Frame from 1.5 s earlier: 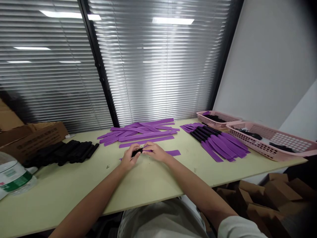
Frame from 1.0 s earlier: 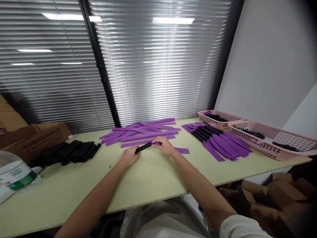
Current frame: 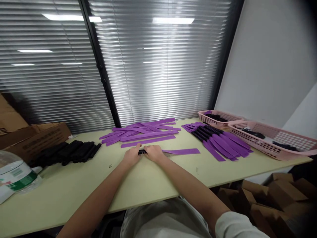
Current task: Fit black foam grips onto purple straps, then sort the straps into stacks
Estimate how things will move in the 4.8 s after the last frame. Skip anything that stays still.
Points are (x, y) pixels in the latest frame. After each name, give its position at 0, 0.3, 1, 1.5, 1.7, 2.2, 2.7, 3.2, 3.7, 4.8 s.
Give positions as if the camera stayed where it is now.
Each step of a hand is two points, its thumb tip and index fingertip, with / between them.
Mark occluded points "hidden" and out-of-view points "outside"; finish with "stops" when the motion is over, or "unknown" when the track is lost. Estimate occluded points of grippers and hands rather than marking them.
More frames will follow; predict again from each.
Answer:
black foam grip: (143, 152) (143, 150) (155, 146) (148, 150) (148, 149) (148, 148) (147, 147) (146, 149) (148, 147) (149, 148)
purple strap: (168, 152) (166, 149) (152, 147) (146, 151) stops
left hand: (138, 153)/(141, 147) (138, 151)/(140, 146) (132, 152)/(132, 149) (141, 153)/(142, 151) (140, 152)/(140, 150) (141, 151)/(140, 148) (142, 151)/(139, 149) (142, 155)/(137, 155) (141, 152)/(139, 150) (143, 151)/(138, 152)
right hand: (145, 152)/(146, 150) (146, 149)/(146, 148) (155, 146)/(155, 142) (147, 154)/(148, 149) (151, 153)/(154, 149) (152, 152)/(154, 148) (152, 147)/(154, 145) (154, 145)/(153, 144) (154, 148)/(156, 148) (152, 151)/(157, 150)

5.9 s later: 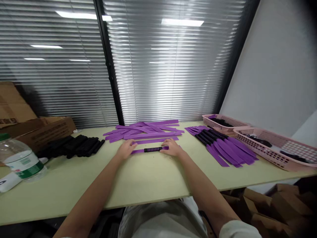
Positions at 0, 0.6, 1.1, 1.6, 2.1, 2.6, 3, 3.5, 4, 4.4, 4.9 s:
black foam grip: (153, 149) (152, 148) (151, 148) (151, 149) (152, 149) (154, 139) (145, 138) (151, 141) (151, 142) (152, 144) (147, 146)
purple strap: (150, 150) (150, 148) (149, 148) (150, 149) (151, 149) (152, 139) (144, 139) (149, 142) (149, 142) (150, 144) (147, 146)
left hand: (136, 143)/(134, 142) (144, 150)/(144, 148) (141, 151)/(141, 148) (138, 152)/(140, 151) (143, 152)/(143, 153) (145, 142)/(145, 145) (136, 139)/(137, 140) (142, 143)/(140, 141) (142, 143)/(140, 140) (144, 144)/(142, 141) (140, 144)/(139, 141)
right hand: (161, 150)/(162, 146) (157, 150)/(158, 147) (163, 148)/(161, 146) (172, 148)/(166, 147) (158, 150)/(158, 146) (159, 142)/(158, 139) (153, 143)/(154, 144) (159, 136)/(157, 136) (159, 136)/(158, 138) (160, 139)/(160, 142) (155, 141)/(154, 146)

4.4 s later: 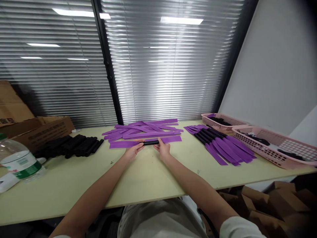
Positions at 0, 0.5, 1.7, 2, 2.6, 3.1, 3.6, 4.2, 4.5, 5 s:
black foam grip: (151, 143) (146, 145) (147, 152) (146, 152) (145, 152) (145, 153) (146, 152) (146, 151) (145, 151) (148, 148)
purple strap: (149, 143) (146, 145) (147, 152) (146, 152) (145, 152) (145, 153) (146, 152) (146, 151) (145, 151) (146, 148)
left hand: (143, 143)/(141, 140) (139, 143)/(138, 140) (141, 148)/(138, 145) (141, 147)/(137, 144) (139, 148)/(137, 143) (140, 149)/(137, 143) (140, 150)/(138, 144) (132, 144)/(122, 132) (134, 141)/(135, 136) (142, 148)/(141, 147)
right hand: (159, 138)/(159, 141) (154, 141)/(153, 145) (154, 147)/(154, 147) (153, 147)/(153, 148) (153, 146)/(153, 147) (153, 147)/(153, 147) (153, 147)/(153, 148) (159, 142)/(164, 139) (168, 136)/(168, 130) (158, 146)/(156, 147)

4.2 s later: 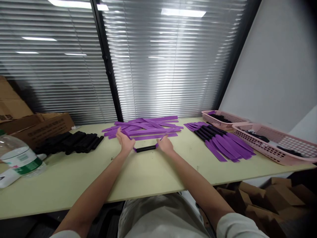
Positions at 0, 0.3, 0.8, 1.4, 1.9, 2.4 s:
left hand: (132, 141)/(122, 129) (134, 138)/(135, 133) (142, 145)/(141, 144) (143, 148)/(141, 146) (143, 148)/(140, 148) (140, 147)/(139, 147)
right hand: (159, 139)/(164, 136) (168, 133)/(169, 127) (158, 143)/(156, 144) (156, 146)/(154, 142) stops

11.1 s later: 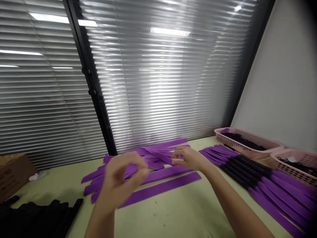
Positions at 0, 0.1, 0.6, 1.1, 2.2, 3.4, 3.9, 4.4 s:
purple strap: (158, 168) (158, 168) (172, 174) (173, 172) (173, 171) (173, 159) (183, 176) (177, 174)
left hand: (148, 165)/(150, 164) (162, 167)/(161, 169) (157, 180)/(158, 178) (157, 179)/(160, 178) (154, 175)/(159, 175) (147, 163)/(150, 161) (139, 200)/(139, 186) (169, 178)/(166, 168)
right hand: (174, 163)/(173, 161) (174, 172)/(172, 167) (174, 177)/(171, 174) (173, 177)/(171, 174) (168, 174)/(166, 172) (172, 158)/(171, 157) (197, 175)/(193, 169) (198, 164)/(200, 166)

